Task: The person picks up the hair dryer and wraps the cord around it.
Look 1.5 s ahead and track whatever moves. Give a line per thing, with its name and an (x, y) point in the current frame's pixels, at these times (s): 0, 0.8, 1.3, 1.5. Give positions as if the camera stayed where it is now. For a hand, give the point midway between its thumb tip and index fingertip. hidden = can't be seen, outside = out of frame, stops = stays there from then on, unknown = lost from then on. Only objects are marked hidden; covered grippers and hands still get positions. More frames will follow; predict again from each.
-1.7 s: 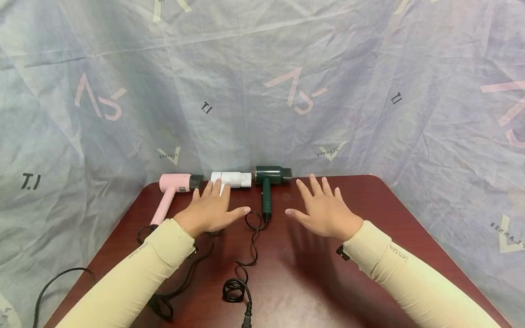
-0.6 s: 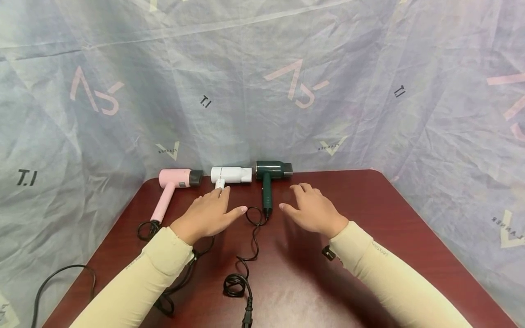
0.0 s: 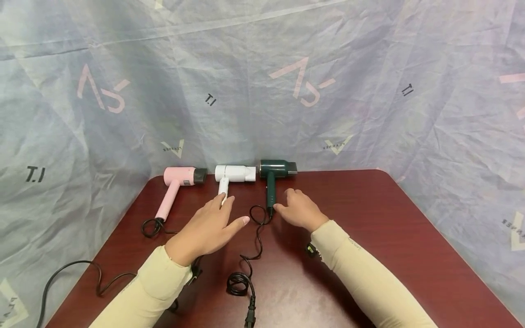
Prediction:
right hand: (281, 199) (269, 203) (278, 193) (283, 193)

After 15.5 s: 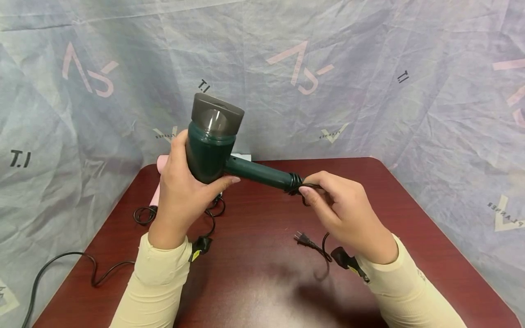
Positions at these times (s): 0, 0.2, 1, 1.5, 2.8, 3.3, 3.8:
dark green hair dryer with black cord: hidden (230, 166) (233, 172) (228, 168) (225, 159) (236, 169) (237, 174)

